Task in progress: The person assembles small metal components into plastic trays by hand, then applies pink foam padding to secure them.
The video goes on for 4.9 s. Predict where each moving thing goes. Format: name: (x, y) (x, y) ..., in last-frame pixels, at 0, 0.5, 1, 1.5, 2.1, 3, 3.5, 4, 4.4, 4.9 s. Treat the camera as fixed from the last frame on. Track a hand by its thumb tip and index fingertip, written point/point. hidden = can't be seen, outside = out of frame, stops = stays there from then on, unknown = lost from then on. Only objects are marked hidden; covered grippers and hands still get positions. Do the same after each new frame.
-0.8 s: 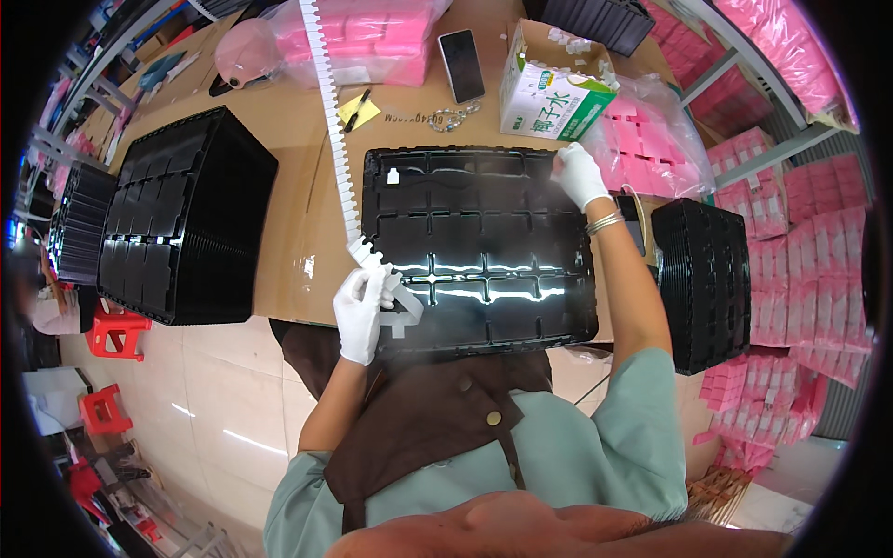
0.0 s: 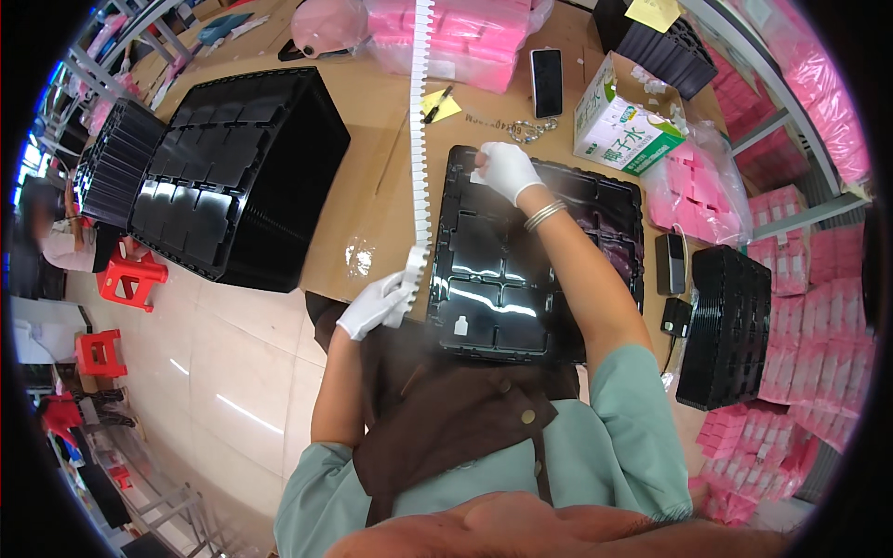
long white strip of adhesive tabs: (419, 153) (419, 165) (429, 135) stops
pink foam sheet with cross slots: (694, 193) (694, 193) (694, 193) (694, 193) (694, 193) (627, 206) (560, 226) (560, 227) (557, 256) (552, 258)
left hand: (409, 291)/(416, 277) (410, 270)/(400, 244) (399, 306)/(386, 273) (380, 301)/(366, 276) (358, 304)/(346, 281) (544, 186)/(599, 217) (502, 203)/(501, 197) (481, 223)/(441, 190) (454, 320)/(438, 272) (452, 328)/(437, 289)
right hand: (484, 168)/(483, 169) (489, 176)/(487, 180) (474, 327)/(466, 328) (481, 304)/(477, 308) (683, 109)/(684, 110) (607, 233)/(608, 228) (620, 249)/(634, 237) (634, 267)/(632, 270) (633, 316)/(628, 316) (634, 312)/(633, 315)

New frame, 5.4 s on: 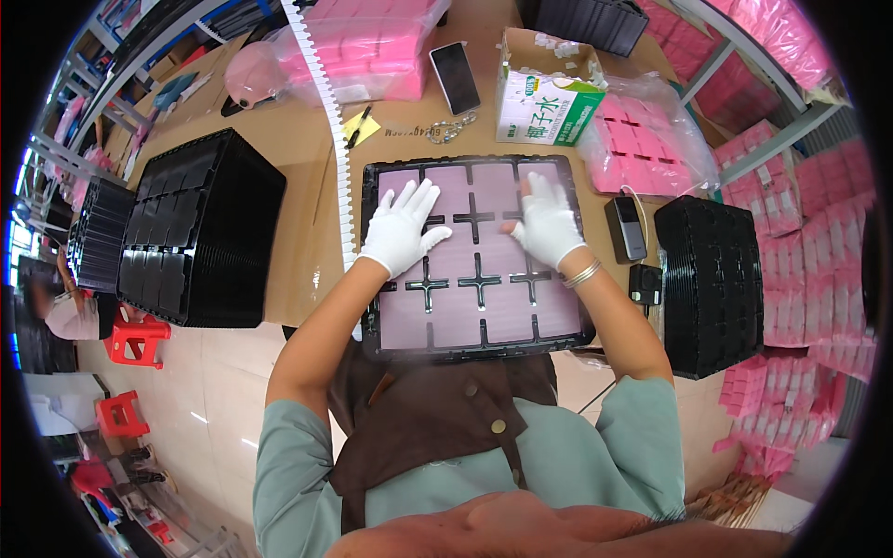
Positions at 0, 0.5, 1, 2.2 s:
left hand: (447, 232)/(431, 190) (423, 240)/(399, 202) (407, 262)/(401, 224) (386, 317)/(357, 292)
right hand: (508, 224)/(532, 183) (522, 242)/(547, 200) (552, 242)/(565, 205) (565, 313)/(595, 294)

